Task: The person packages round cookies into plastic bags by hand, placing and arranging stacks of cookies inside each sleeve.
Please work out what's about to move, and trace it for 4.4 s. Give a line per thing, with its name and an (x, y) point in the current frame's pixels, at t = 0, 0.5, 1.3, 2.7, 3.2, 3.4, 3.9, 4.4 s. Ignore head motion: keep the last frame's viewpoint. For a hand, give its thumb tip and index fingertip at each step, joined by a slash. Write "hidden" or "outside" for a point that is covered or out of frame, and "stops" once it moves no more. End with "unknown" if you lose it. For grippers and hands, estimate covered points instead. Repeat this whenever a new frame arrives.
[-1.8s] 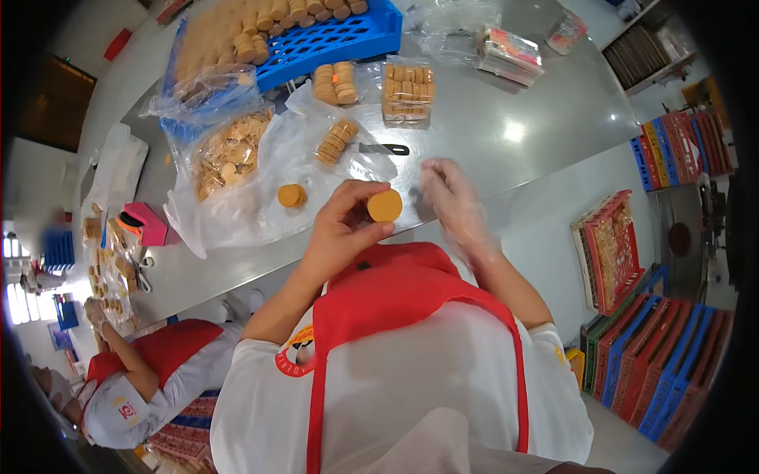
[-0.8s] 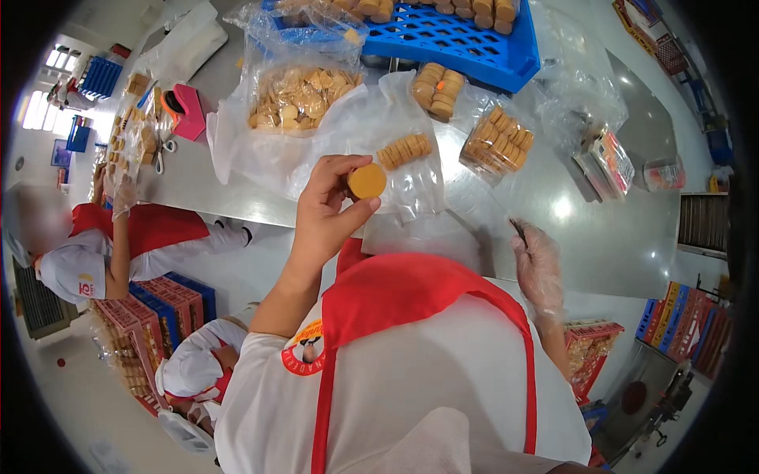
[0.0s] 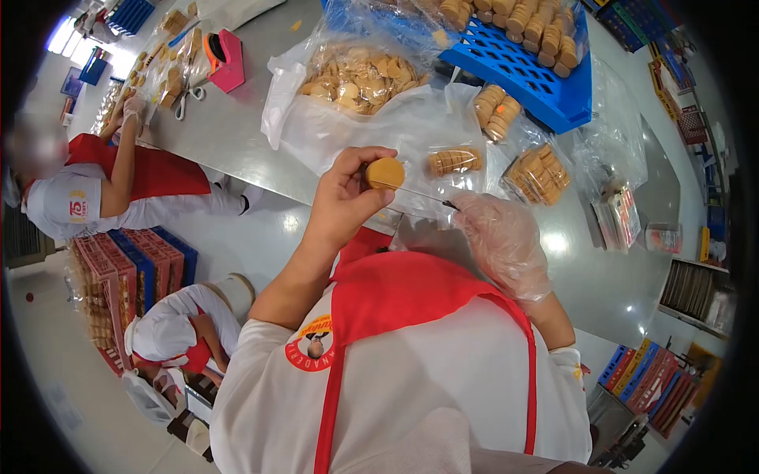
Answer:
black-handled knife: (429, 198) (440, 174) (439, 184) (446, 213) (535, 204) (525, 239) (536, 245) (536, 245)
short stack of round cookies: (384, 174) (386, 165) (394, 173) (416, 194) (389, 177) (383, 178) (467, 246) (517, 241)
left hand: (390, 195)/(389, 152) (392, 185)/(391, 145) (398, 191)/(398, 149) (418, 220)/(420, 170) (391, 201)/(388, 153) (381, 204)/(379, 161) (457, 261)/(482, 234) (335, 276)/(335, 250)
right hand: (469, 216)/(460, 196) (460, 201)/(453, 185) (461, 206)/(455, 192) (488, 237)/(477, 214) (549, 241)/(550, 217) (537, 264)/(540, 249) (461, 256)/(462, 218) (506, 247)/(522, 222)

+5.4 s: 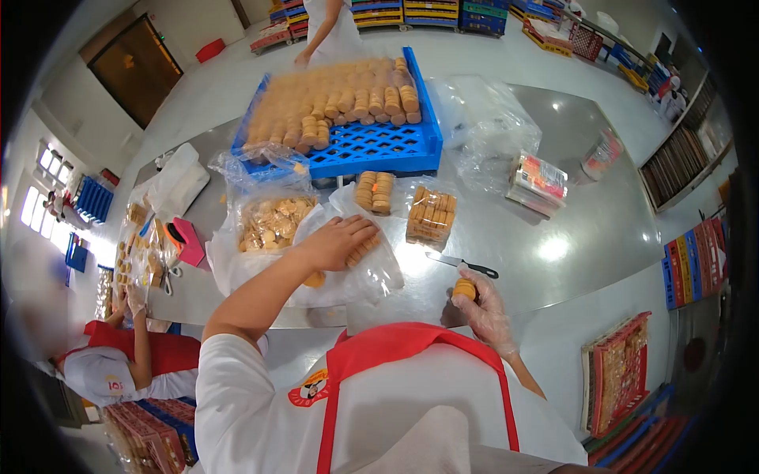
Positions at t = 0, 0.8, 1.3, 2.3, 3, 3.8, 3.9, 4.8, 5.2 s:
short stack of round cookies: (464, 290) (440, 224) (394, 266) (430, 231) (371, 305) (186, 335) (187, 334) (200, 362) (174, 357)
clear plastic sleeve of cookies: (365, 251) (357, 270) (321, 279) (329, 268) (341, 308) (175, 328) (175, 327) (188, 333) (157, 343)
left hand: (345, 262)/(376, 228) (372, 303)/(348, 233) (347, 306)/(303, 245) (352, 297)/(320, 238) (360, 333)/(342, 272) (190, 347)/(167, 305) (189, 348)/(165, 305) (177, 343)/(199, 287) (141, 326)/(149, 289)
right hand: (458, 299)/(463, 274) (434, 239)/(450, 200) (394, 285)/(391, 246) (422, 249)/(432, 216) (377, 326)/(369, 282) (193, 348)/(181, 322) (195, 350)/(184, 323) (221, 370)/(194, 349) (325, 250)/(330, 242)

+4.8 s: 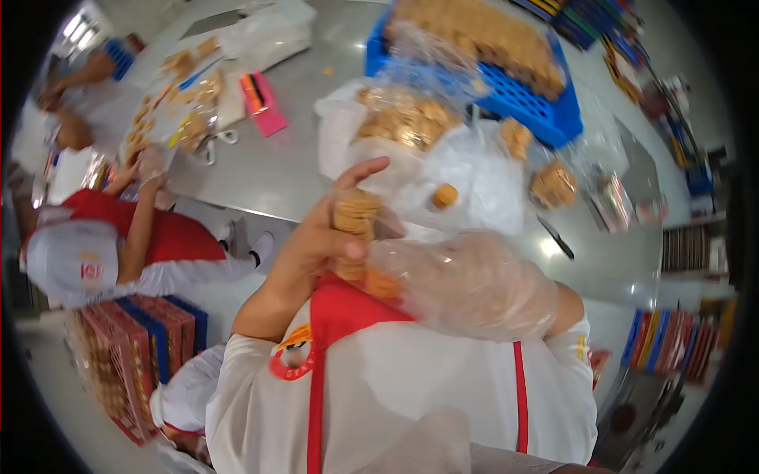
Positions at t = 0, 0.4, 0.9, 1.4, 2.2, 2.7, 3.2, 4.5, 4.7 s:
short stack of round cookies: (382, 284) (282, 266) (277, 265) (319, 260) (381, 218) (398, 225) (402, 222) (419, 230) (420, 239)
tall stack of round cookies: (445, 196) (445, 196) (441, 198) (442, 198) (483, 177) (443, 196) (436, 200) (423, 196) (422, 196)
clear plastic sleeve of cookies: (358, 231) (252, 238) (250, 236) (299, 240) (361, 202) (380, 204) (390, 198) (394, 203) (397, 208)
left hand: (354, 247)/(370, 161) (233, 201)/(253, 140) (230, 260)/(248, 144) (252, 253)/(277, 138) (348, 196)/(338, 134) (376, 212)/(347, 137) (394, 221)/(346, 128) (405, 240)/(347, 134) (398, 224)/(352, 143)
right hand: (420, 298)/(389, 262) (581, 191)/(580, 186) (442, 204)/(445, 191) (437, 206)/(441, 190) (460, 219)/(502, 148) (442, 223)/(453, 165) (438, 217)/(448, 179) (471, 226)/(455, 189) (476, 204)/(455, 177)

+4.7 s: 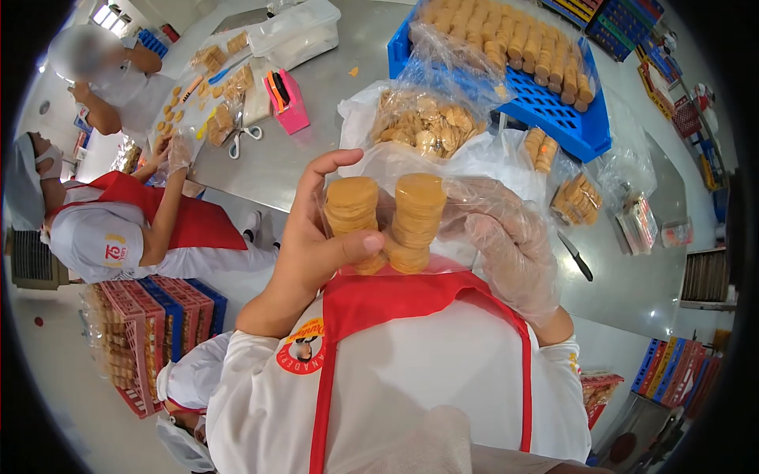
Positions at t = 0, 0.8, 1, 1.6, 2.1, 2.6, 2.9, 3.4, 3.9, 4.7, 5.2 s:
clear plastic sleeve of cookies: (387, 222) (473, 213) (524, 232) (585, 284) (564, 279) (558, 269) (542, 274) (540, 228) (463, 230) (426, 233) (425, 239)
left hand: (385, 238)/(352, 152) (455, 238)/(440, 178) (494, 251)/(508, 192) (550, 289)/(594, 245) (537, 294)/(582, 239) (534, 292)/(575, 234) (533, 265)/(565, 230) (506, 264)/(536, 188) (467, 220)/(476, 186) (436, 202)/(434, 186) (449, 234)/(447, 185)
right hand: (470, 224)/(449, 193) (534, 271)/(529, 247) (571, 300)/(565, 276) (592, 354)/(599, 335) (563, 351)/(585, 322) (591, 328)/(587, 293) (617, 289)/(586, 261) (595, 285)/(578, 264) (518, 225)/(520, 202) (466, 223)/(474, 198) (464, 231)/(469, 211)

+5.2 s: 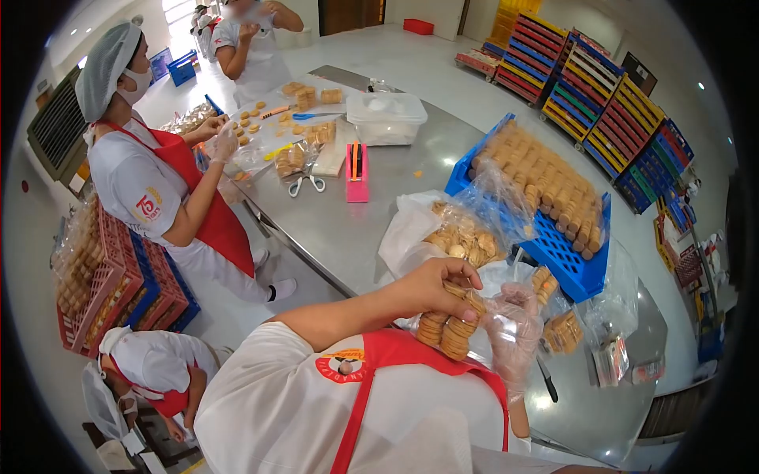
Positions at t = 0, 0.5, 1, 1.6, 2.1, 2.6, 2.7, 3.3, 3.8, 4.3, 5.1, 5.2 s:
clear plastic sleeve of cookies: (451, 320) (449, 314) (451, 313) (462, 318) (460, 318) (458, 319) (461, 318) (456, 315) (470, 333) (477, 342) (469, 344) (467, 345)
pair of round cookies: hidden hidden hidden (483, 305) (484, 304) (486, 307) (491, 309) (556, 331) (556, 334) (536, 325) (512, 315) (510, 316)
left hand: (471, 320)/(478, 287) (473, 312)/(463, 285) (468, 309)/(460, 287) (472, 319)/(477, 287) (472, 316)/(468, 293) (466, 314)/(468, 288) (470, 313)/(472, 286) (454, 303)/(457, 269) (460, 335)/(480, 295) (461, 355)/(497, 318) stops
right hand: (480, 321)/(489, 308) (478, 311)/(485, 299) (481, 310)/(487, 299) (480, 324)/(491, 304) (486, 321)/(492, 305) (484, 327)/(495, 306) (493, 326)/(502, 306) (559, 349)/(567, 325) (563, 347)/(572, 316) (544, 336)/(540, 318) (506, 328)/(506, 320) (509, 328)/(505, 322)

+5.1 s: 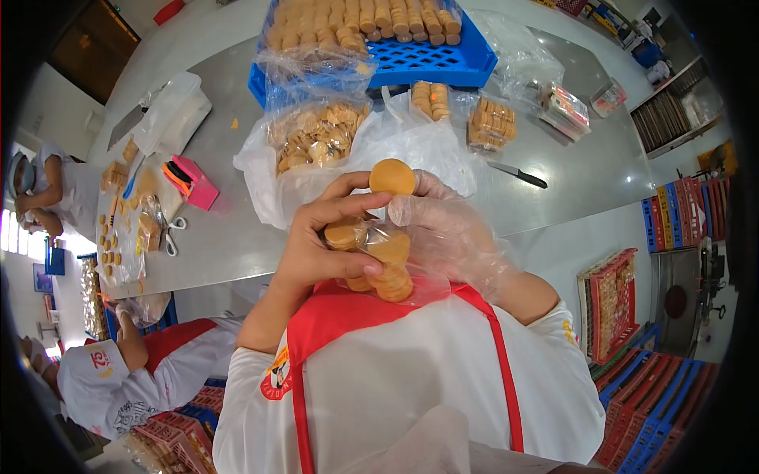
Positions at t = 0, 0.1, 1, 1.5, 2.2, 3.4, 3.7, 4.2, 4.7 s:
black-handled knife: (518, 174) (518, 174) (500, 166) (519, 184) (467, 199) (461, 181) (452, 170) (453, 177) (408, 141)
clear plastic sleeve of cookies: (374, 256) (373, 257) (396, 256) (388, 245) (383, 252) (369, 270) (368, 267) (371, 262) (374, 255)
pair of round cookies: (393, 180) (392, 183) (409, 184) (401, 177) (395, 190) (380, 206) (379, 206) (384, 202) (379, 181)
left hand: (381, 277)/(388, 198) (378, 277)/(386, 202) (399, 268)/(410, 198) (399, 260)/(403, 193) (399, 267)/(401, 206) (388, 281)/(390, 221) (387, 277)/(387, 217) (390, 273)/(392, 215) (392, 261)/(389, 199)
right hand: (397, 201)/(394, 188) (401, 198)/(395, 191) (512, 158)/(510, 155) (531, 196)/(529, 186) (498, 203)/(481, 187) (486, 203)/(469, 188) (478, 191)/(463, 175) (466, 185)/(455, 172) (393, 189)/(386, 178)

